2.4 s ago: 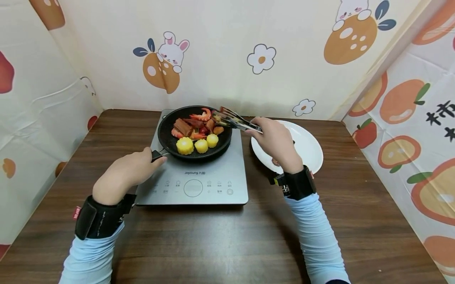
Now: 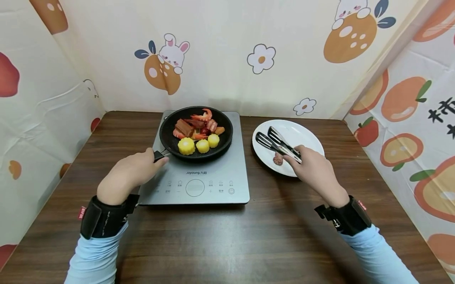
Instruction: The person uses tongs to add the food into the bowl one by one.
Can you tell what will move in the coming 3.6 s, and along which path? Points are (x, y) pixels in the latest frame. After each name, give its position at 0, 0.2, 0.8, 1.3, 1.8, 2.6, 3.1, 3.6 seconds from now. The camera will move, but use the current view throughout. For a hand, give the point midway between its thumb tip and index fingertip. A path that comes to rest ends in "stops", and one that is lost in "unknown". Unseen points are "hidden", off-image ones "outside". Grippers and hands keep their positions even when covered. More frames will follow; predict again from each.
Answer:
metal tongs: (280, 145) (287, 153) (290, 157) (282, 155) (282, 152) (235, 130) (220, 140) (225, 140)
brownish meat piece: (278, 159) (278, 159) (278, 159) (268, 155) (267, 151) (215, 128) (198, 136) (196, 137)
right hand: (290, 156) (300, 165) (303, 171) (294, 168) (297, 167) (252, 144) (232, 152) (235, 149)

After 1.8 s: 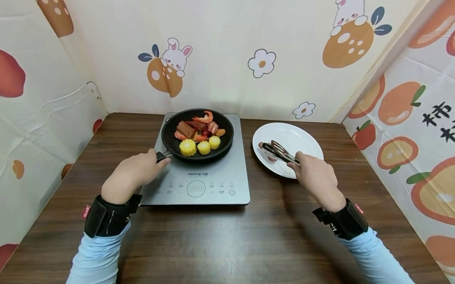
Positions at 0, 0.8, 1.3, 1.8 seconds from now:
metal tongs: (282, 153) (236, 132) (222, 141) (227, 141)
brownish meat piece: (268, 151) (218, 129) (200, 137) (198, 139)
right hand: (296, 168) (253, 145) (233, 153) (236, 150)

